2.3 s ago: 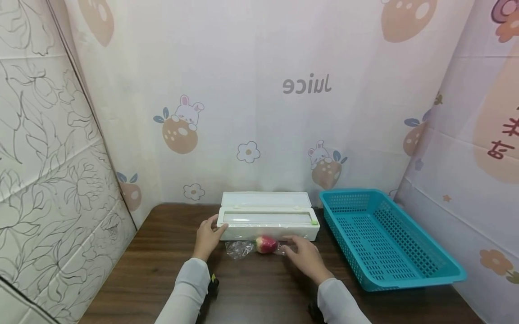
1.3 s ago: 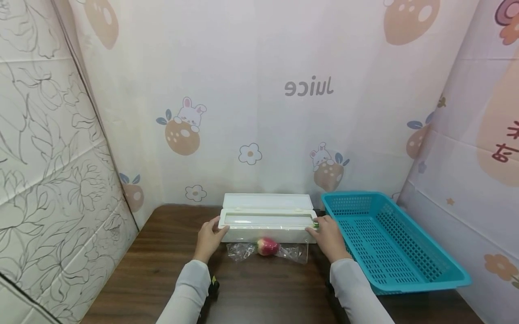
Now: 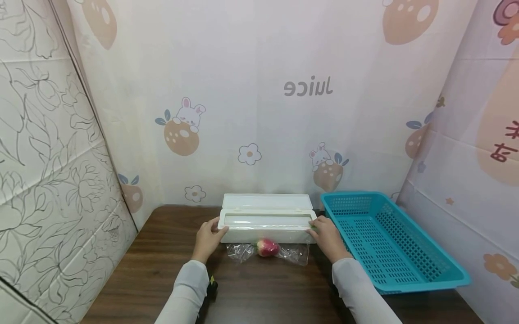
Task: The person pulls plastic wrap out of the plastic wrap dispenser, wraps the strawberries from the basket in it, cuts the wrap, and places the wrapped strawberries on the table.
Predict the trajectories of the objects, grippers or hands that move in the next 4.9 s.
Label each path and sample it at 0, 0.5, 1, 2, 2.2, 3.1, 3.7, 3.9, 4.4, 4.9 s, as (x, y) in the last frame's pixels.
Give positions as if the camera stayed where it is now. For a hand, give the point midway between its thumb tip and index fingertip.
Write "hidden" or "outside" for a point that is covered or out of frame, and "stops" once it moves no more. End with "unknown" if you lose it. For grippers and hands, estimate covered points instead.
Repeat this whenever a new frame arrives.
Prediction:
green sliding cutter tab: (313, 227) (310, 226) (308, 226) (306, 226) (303, 225) (301, 225) (298, 224) (297, 224) (294, 225) (288, 225)
right hand: (316, 228) (314, 227) (311, 227) (310, 228) (308, 227) (304, 227) (300, 228) (299, 228) (297, 228) (293, 227)

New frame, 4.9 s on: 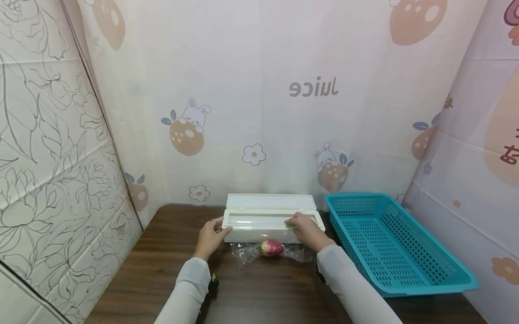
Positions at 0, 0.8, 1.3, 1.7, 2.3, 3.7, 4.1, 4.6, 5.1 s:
green sliding cutter tab: (292, 225) (287, 224) (283, 225) (280, 225) (277, 224) (263, 224) (256, 225) (249, 224) (243, 224)
right hand: (297, 227) (290, 228) (288, 228) (286, 228) (281, 226) (266, 224) (258, 227) (252, 225) (248, 226)

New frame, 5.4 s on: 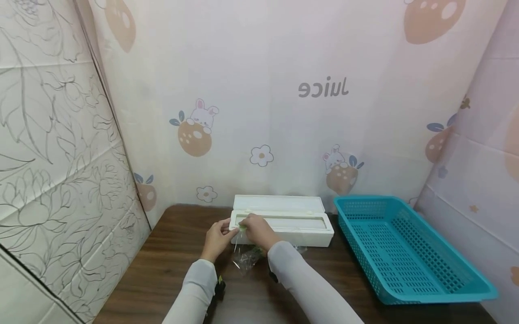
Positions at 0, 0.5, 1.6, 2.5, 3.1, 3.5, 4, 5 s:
strawberry in clear plastic wrap: (273, 253) (273, 253) (273, 253) (273, 253) (270, 252) (269, 251) (270, 250) (280, 271)
left hand: (242, 225) (241, 226) (240, 225) (252, 227) (268, 248) (272, 254) (271, 252) (281, 269)
right hand: (252, 228) (245, 227) (241, 227) (276, 231) (288, 248) (290, 250) (286, 249) (299, 270)

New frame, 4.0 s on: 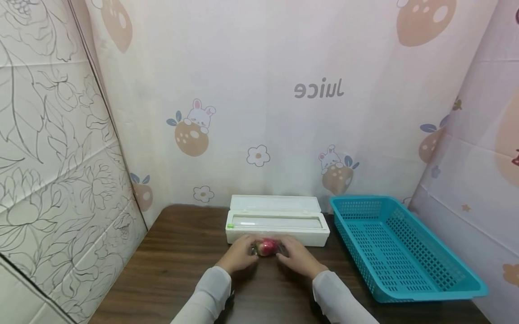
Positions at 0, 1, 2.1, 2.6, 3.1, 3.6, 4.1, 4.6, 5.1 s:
strawberry in clear plastic wrap: (267, 248) (277, 267) (279, 269) (279, 263) (279, 260) (278, 258) (276, 259) (279, 256) (280, 245)
left hand: (268, 251) (277, 269) (287, 274) (285, 263) (284, 258) (284, 260) (282, 263) (284, 260) (282, 246)
right hand: (282, 249) (295, 269) (288, 271) (288, 267) (290, 261) (290, 258) (289, 258) (286, 258) (286, 247)

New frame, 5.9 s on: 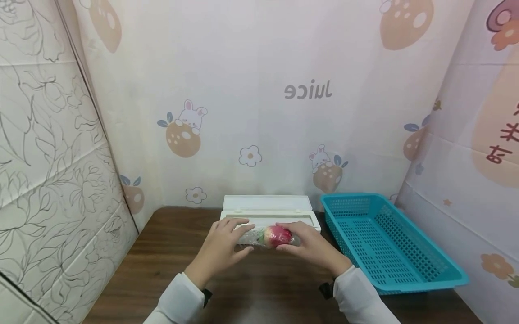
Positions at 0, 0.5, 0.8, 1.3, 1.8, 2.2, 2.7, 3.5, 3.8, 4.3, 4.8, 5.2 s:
strawberry in clear plastic wrap: (277, 237) (275, 237) (275, 234) (274, 225) (273, 226) (275, 227) (274, 231) (275, 232) (270, 229) (266, 223) (267, 222) (272, 223)
left hand: (261, 239) (262, 249) (263, 247) (275, 231) (275, 228) (276, 225) (276, 229) (281, 236) (276, 231) (272, 225) (273, 223) (276, 224)
right hand: (284, 238) (284, 238) (283, 235) (282, 227) (282, 229) (284, 229) (282, 233) (284, 235) (291, 229) (295, 228) (295, 233) (284, 233)

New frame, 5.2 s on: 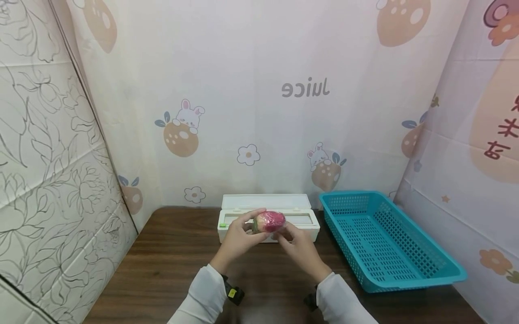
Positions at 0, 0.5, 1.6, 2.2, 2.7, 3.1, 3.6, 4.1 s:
right hand: (282, 231) (277, 227) (289, 216) (284, 225) stops

